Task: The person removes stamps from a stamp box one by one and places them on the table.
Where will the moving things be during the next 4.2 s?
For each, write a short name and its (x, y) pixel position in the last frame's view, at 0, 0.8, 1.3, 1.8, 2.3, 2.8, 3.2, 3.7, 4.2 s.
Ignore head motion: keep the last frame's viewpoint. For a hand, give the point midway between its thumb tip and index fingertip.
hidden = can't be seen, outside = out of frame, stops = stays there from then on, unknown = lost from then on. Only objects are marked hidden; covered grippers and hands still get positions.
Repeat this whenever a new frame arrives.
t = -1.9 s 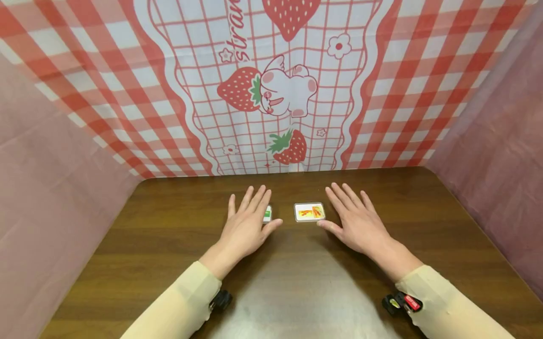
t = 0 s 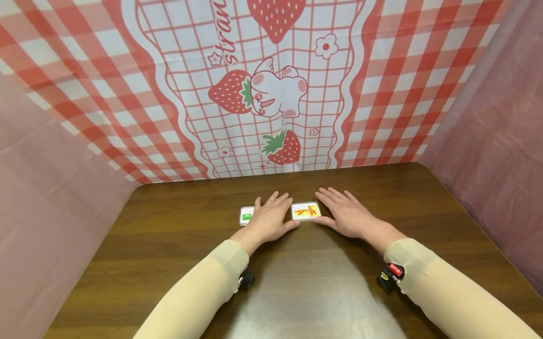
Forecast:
small stamp box base with white lining: (305, 212) (306, 213) (304, 218) (302, 226) stops
clear plastic box lid: (305, 210) (306, 211) (304, 216) (302, 224) stops
yellow and red stamp: (312, 211) (312, 212) (311, 217) (309, 224) stops
yellow and red stamp: (302, 213) (301, 214) (300, 219) (298, 226) stops
left hand: (301, 209) (300, 211) (298, 216) (296, 224) (295, 226) (295, 227) (297, 225) stops
right hand: (320, 206) (318, 211) (317, 215) (315, 223) stops

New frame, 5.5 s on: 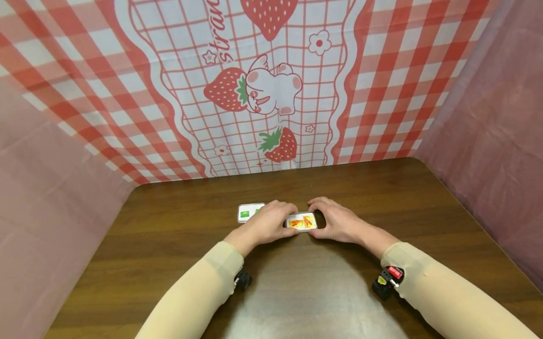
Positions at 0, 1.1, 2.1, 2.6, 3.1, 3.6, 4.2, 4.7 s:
clear plastic box lid: (301, 220) (301, 220) (296, 216) (292, 204) (286, 200) stops
left hand: (303, 222) (302, 221) (297, 219) (291, 208) (286, 203) (286, 203) (289, 202) (291, 202)

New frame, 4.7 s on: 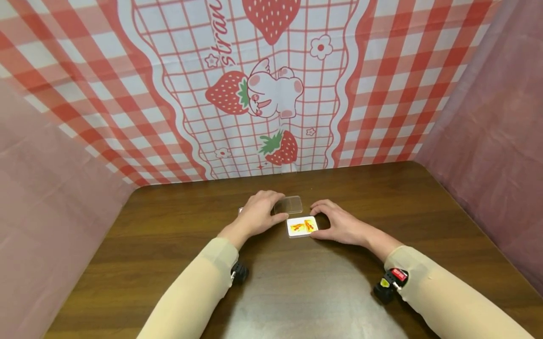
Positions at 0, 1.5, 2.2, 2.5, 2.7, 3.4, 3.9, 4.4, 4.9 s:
left hand: (291, 205) (297, 226) stops

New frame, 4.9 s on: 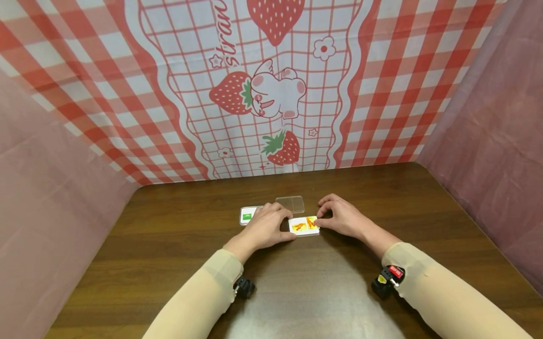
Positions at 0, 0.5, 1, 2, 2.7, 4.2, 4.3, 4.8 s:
yellow and red stamp: (312, 223) (313, 223) (319, 217) (344, 216) (350, 219) stops
right hand: (321, 220) (323, 221) (328, 217) (353, 215) (360, 218) (363, 219) (363, 219) (350, 212)

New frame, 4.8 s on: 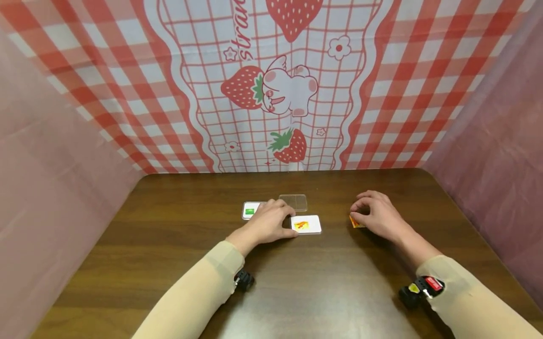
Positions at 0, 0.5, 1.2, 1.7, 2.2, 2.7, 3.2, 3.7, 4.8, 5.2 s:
yellow and red stamp: (302, 225) (302, 225) (302, 225) (304, 224) (306, 220) (327, 212) (348, 209) (368, 212) (374, 217) (375, 218)
left hand: (301, 224) (302, 224) (302, 224) (302, 225) (302, 225) (302, 224) (302, 224) (302, 224) (303, 224) (301, 213)
right hand: (354, 214) (331, 217) (313, 224) (313, 224) (317, 221) (337, 216) (358, 214) (378, 218) (385, 220) (363, 207)

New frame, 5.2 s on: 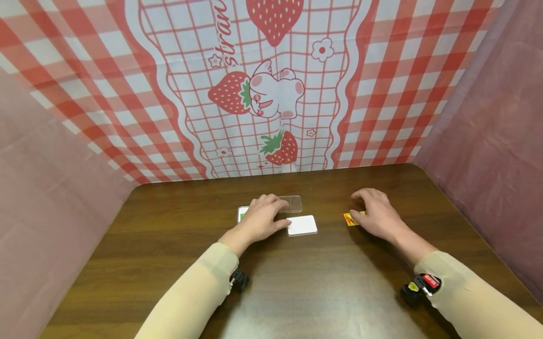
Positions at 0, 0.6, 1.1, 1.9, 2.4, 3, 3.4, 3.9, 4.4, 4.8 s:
clear plastic box lid: (289, 204) (289, 204) (288, 204) (289, 205) (293, 206) (299, 218) (300, 221) stops
left hand: (295, 214) (289, 203) (287, 203) (287, 202) (289, 208) (296, 219) (297, 222) stops
right hand: (356, 205) (325, 197) (306, 198) (299, 201) (302, 203) (311, 215) (312, 219) (312, 222) stops

